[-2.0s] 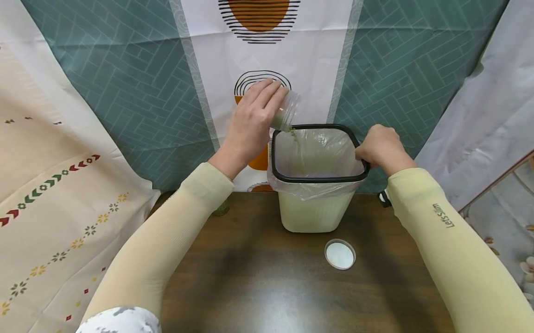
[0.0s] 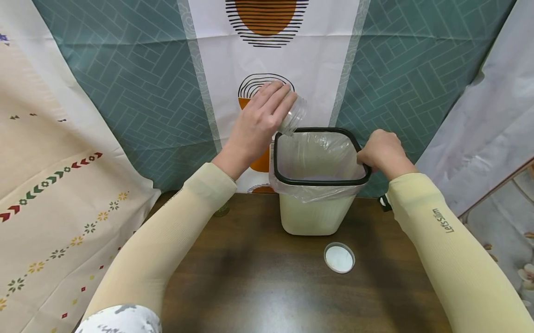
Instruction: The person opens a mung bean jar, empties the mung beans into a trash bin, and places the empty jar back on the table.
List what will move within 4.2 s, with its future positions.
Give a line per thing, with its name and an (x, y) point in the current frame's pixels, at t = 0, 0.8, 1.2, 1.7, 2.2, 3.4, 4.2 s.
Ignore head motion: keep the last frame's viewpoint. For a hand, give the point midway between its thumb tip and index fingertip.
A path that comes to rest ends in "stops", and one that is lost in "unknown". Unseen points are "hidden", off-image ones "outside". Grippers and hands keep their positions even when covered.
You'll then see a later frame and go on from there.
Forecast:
clear plastic jar: (288, 112) (292, 113) (292, 114) (293, 122) (290, 123) (293, 126) (284, 124)
left hand: (285, 98) (289, 101) (289, 101) (292, 109) (288, 109) (288, 117) (279, 121)

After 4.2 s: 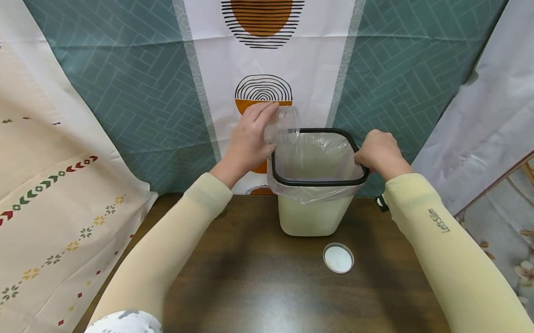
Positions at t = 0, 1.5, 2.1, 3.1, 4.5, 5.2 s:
clear plastic jar: (281, 125) (247, 184) (251, 195) stops
left hand: (276, 121) (245, 185) (248, 196) (245, 193) (234, 198) (192, 194)
right hand: (363, 161) (360, 162) (360, 162) (353, 162) (305, 231) (296, 247)

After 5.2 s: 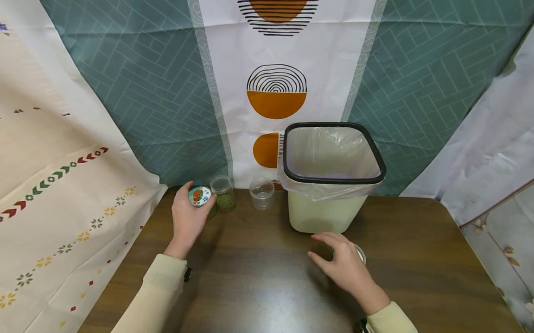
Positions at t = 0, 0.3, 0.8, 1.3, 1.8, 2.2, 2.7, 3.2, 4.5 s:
clear plastic jar: (203, 205) (203, 206) (202, 206) (202, 211) (232, 224) (272, 228) (295, 232) (300, 236) (299, 234)
jar lid with orange fruit label and white underside: (199, 196) (199, 196) (199, 197) (199, 203) (228, 213) (274, 217) (300, 224) (310, 229) (312, 228)
left hand: (201, 189) (193, 194) (196, 202) (196, 208) (226, 218) (272, 224) (296, 231) (302, 234) (305, 240)
right hand: (308, 246) (307, 246) (310, 244) (313, 244) (311, 240) (307, 229) (302, 228) (301, 236) (303, 235)

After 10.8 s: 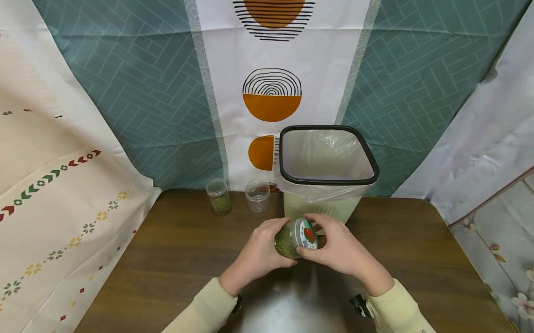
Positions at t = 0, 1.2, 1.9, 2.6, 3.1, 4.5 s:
clear plastic jar: (290, 239) (291, 239) (291, 240) (281, 235) (280, 236) (275, 237)
jar lid with orange fruit label and white underside: (307, 235) (307, 234) (309, 235) (320, 238) (316, 246) (305, 258)
left hand: (291, 241) (292, 240) (291, 242) (281, 237) (279, 238) (272, 239)
right hand: (297, 234) (300, 232) (304, 233) (316, 237) (312, 246) (307, 263)

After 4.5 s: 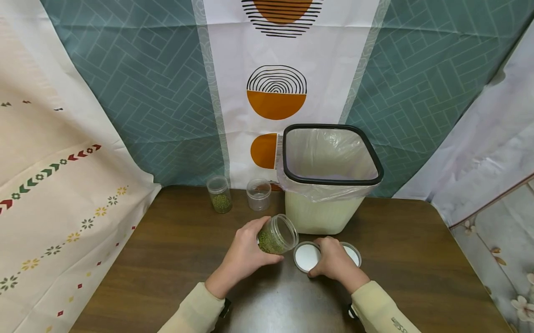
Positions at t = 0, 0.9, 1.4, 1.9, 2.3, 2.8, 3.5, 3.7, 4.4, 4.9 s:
clear plastic jar: (277, 236) (276, 234) (262, 209) (251, 179) (249, 153) (245, 146) (250, 138) (258, 137) (271, 122) (280, 116)
left hand: (275, 238) (274, 236) (262, 211) (253, 180) (252, 155) (247, 147) (251, 140) (258, 138) (268, 124) (276, 113)
right hand: (308, 262) (310, 257) (344, 223) (366, 185) (375, 146) (379, 148) (373, 161) (378, 162) stops

